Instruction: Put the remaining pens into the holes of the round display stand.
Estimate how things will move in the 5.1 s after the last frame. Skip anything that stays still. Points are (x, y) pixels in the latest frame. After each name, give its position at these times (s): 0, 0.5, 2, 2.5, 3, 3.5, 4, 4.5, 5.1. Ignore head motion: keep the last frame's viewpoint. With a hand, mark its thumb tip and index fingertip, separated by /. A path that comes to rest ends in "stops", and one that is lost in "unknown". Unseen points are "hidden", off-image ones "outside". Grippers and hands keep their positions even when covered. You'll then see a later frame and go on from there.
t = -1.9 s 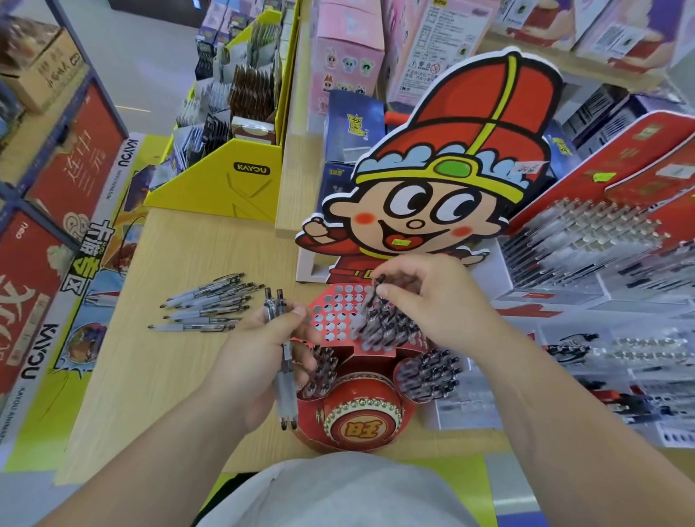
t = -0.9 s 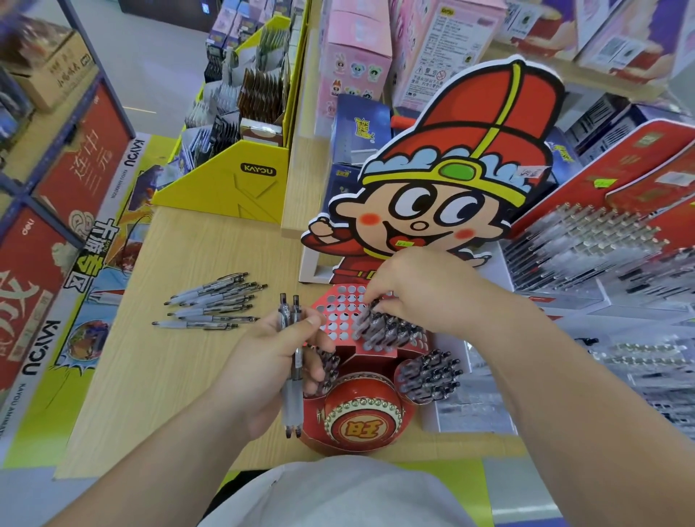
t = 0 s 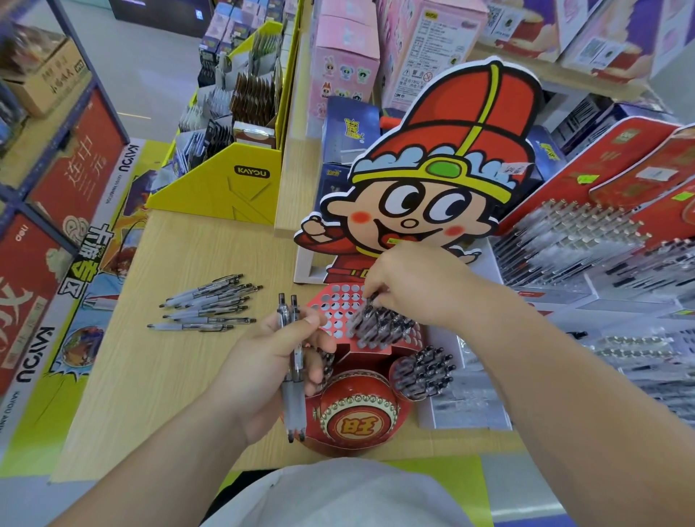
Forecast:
clear gel pen with black clicker: (287, 367) (303, 367) (353, 273) (354, 280) (364, 291) (366, 299) (366, 300) (366, 304) (384, 311)
clear gel pen with black clicker: (298, 367) (317, 368) (445, 274) (427, 285) (426, 282) (426, 287) (424, 289) (429, 293) (423, 302)
left hand: (323, 318)/(324, 320) (346, 335)/(359, 334) (358, 269)/(359, 260) (352, 275)/(355, 271) (367, 292)/(362, 284) (359, 294)/(369, 280) (367, 290)/(367, 286) (360, 290)/(373, 283) (380, 303)/(387, 286)
right hand: (370, 294)/(355, 290) (363, 280)/(348, 269) (469, 262)/(468, 250) (441, 275)/(438, 263) (441, 270)/(436, 262) (437, 276)/(436, 264) (433, 275)/(431, 267) (438, 288)/(433, 272) (433, 292)/(418, 281)

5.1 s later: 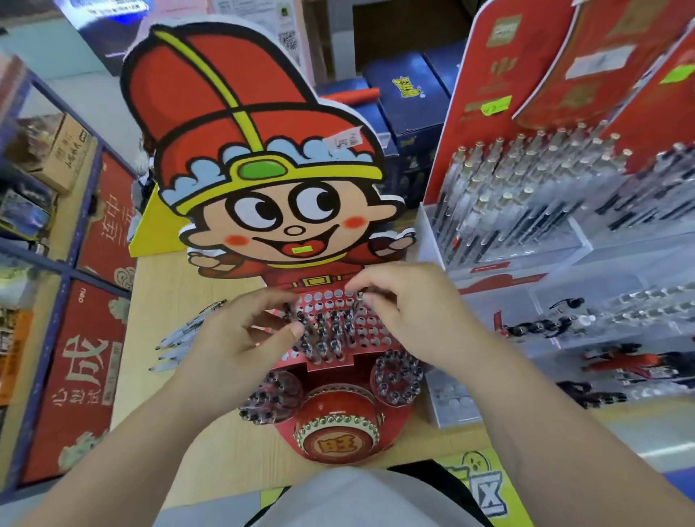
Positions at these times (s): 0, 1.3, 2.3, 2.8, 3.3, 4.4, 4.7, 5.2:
bunch of clear gel pens: (184, 339) (184, 339) (184, 339) (189, 337) (206, 340) (187, 338) (160, 352) (132, 415)
left hand: (298, 324)/(301, 303) (269, 334)/(260, 307) (100, 394)/(103, 351) (164, 343)/(177, 314) (209, 332)/(200, 316) (185, 338)/(192, 342) (158, 353)/(179, 352) (126, 416)/(146, 419)
right hand: (367, 293)/(345, 285) (365, 287)/(340, 262) (149, 401)/(159, 383) (184, 377)/(205, 371) (197, 361)/(200, 361) (188, 347)/(190, 340) (155, 359)/(162, 352) (127, 417)/(127, 419)

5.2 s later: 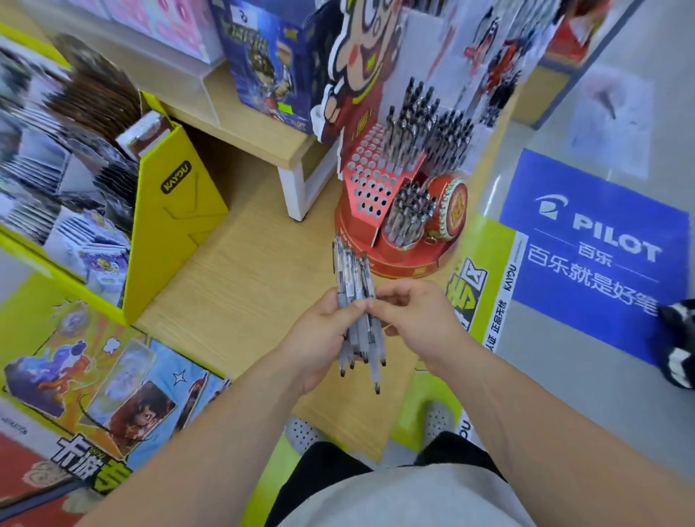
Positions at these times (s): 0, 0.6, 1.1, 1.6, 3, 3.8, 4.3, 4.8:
bunch of clear gel pens: (356, 309) (525, 311) (474, 250) (432, 154) (403, 135) (407, 144) stops
clear gel pen with black clicker: hidden (562, 309) (546, 210) (518, 88) (414, 80) (412, 77) (416, 97) (413, 103)
left hand: (361, 299)/(370, 294) (554, 308)/(545, 287) (491, 235)/(485, 233) (445, 136)/(436, 129) (408, 117)/(393, 129) (412, 128)/(398, 136) (413, 131)/(402, 138) (413, 131)/(405, 134)
right hand: (363, 300)/(364, 300) (550, 298)/(545, 274) (546, 188)/(537, 138) (533, 42)/(534, 15) (405, 71)/(404, 61) (403, 69)/(406, 59) (405, 96)/(412, 85) (407, 92)/(402, 94)

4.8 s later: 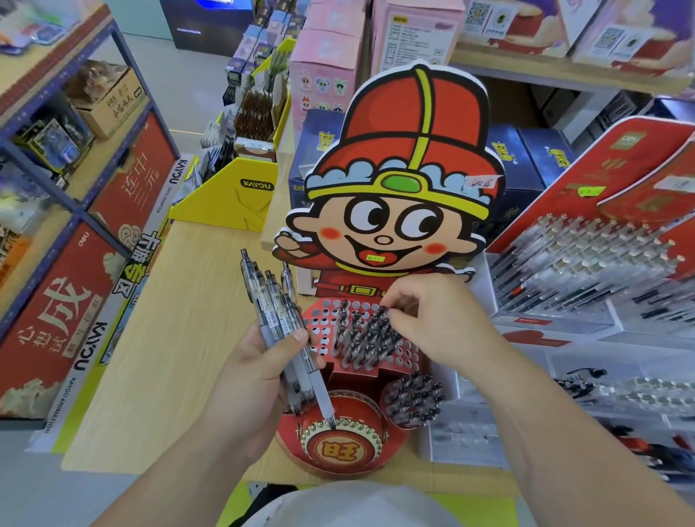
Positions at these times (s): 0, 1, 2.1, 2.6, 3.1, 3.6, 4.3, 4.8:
bunch of clear gel pens: (282, 331) (283, 334) (279, 335) (276, 336) (278, 334) (285, 338) (293, 342) (316, 345)
clear gel pen with black clicker: hidden hidden (406, 281) (376, 310) (369, 320) (360, 326) (362, 327) hidden
left hand: (302, 329)/(303, 325) (310, 338)/(306, 325) (312, 347)/(308, 328) (318, 343)/(304, 328) (308, 342)/(305, 326) (316, 349)/(314, 333) (315, 356)/(320, 332) (341, 378)/(349, 356)
right hand: (389, 311)/(376, 307) (381, 294)/(371, 278) (450, 259)/(444, 247) (388, 290)/(386, 283) (371, 305)/(372, 300) (362, 309)/(361, 306) (368, 307)/(364, 305) (358, 285)/(362, 288)

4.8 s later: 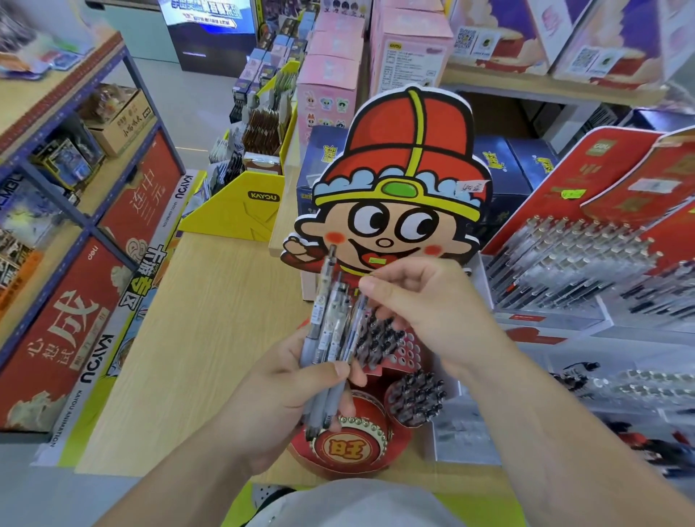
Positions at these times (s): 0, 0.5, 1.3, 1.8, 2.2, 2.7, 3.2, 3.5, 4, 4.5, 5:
bunch of clear gel pens: (324, 339) (296, 336) (280, 341) (284, 338) (289, 338) (298, 337) (338, 332) (323, 326) (309, 330) (306, 330) (311, 323)
clear gel pen with black clicker: (349, 350) (384, 283) (365, 303) (356, 317) (351, 323) hidden hidden hidden hidden hidden hidden
clear gel pen with black clicker: hidden hidden hidden hidden hidden hidden (375, 338) (461, 266) (414, 297) (396, 299) (386, 308)
left hand: (347, 368)/(354, 349) (320, 339)/(323, 326) (304, 344)/(306, 325) (310, 343)/(311, 326) (317, 344)/(318, 326) (322, 353)/(337, 327) (372, 355)/(372, 336) (351, 337)/(352, 321) (333, 327)/(337, 325) (309, 308)/(326, 317) (314, 305)/(330, 321)
right hand: (362, 283)/(366, 285) (410, 256)/(406, 239) (370, 287)/(366, 272) (359, 304)/(354, 290) (357, 303)/(349, 297) (363, 284)/(358, 275) (403, 299)/(391, 291) (483, 248)/(491, 238) (420, 289)/(422, 274) (398, 291)/(399, 282) (387, 296)/(386, 294)

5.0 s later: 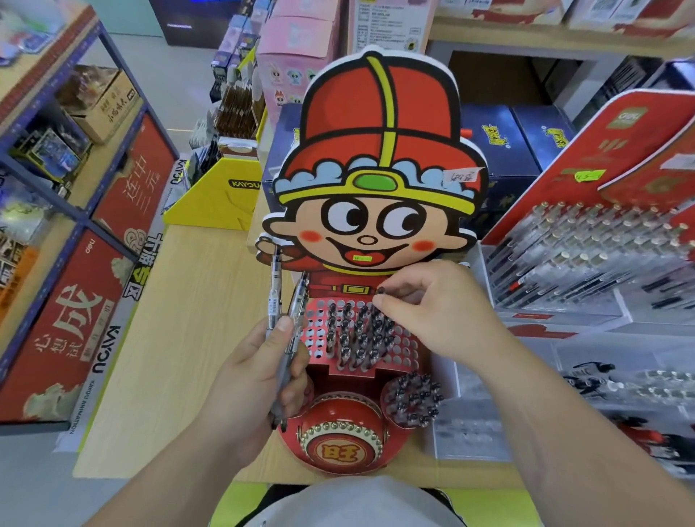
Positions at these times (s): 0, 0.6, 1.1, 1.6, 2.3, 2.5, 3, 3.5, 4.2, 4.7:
bunch of clear gel pens: (285, 337) (282, 343) (275, 353) (282, 355) (308, 353) (312, 352) (316, 347) (283, 340) (270, 339) (273, 337)
clear gel pen with black clicker: (374, 311) (378, 312) (374, 323) (384, 326) hidden hidden hidden hidden hidden hidden
clear gel pen with black clicker: hidden hidden hidden hidden (325, 369) (340, 366) (353, 350) (381, 293) (368, 300) (364, 305)
left hand: (289, 315)/(305, 334) (288, 320)/(300, 346) (279, 330)/(292, 355) (287, 334)/(295, 365) (325, 336)/(338, 370) (329, 346)/(342, 353) (337, 350)/(349, 346) (302, 332)/(313, 331) (284, 334)/(294, 332) (287, 332)/(299, 330)
right hand: (374, 297)/(373, 296) (387, 296)/(373, 279) (372, 299)/(363, 285) (383, 302)/(370, 297) (357, 312)/(348, 298) (365, 312)/(363, 310) (386, 305)/(382, 293) (429, 269)/(423, 250) (382, 282)/(374, 265) (369, 290)/(363, 276)

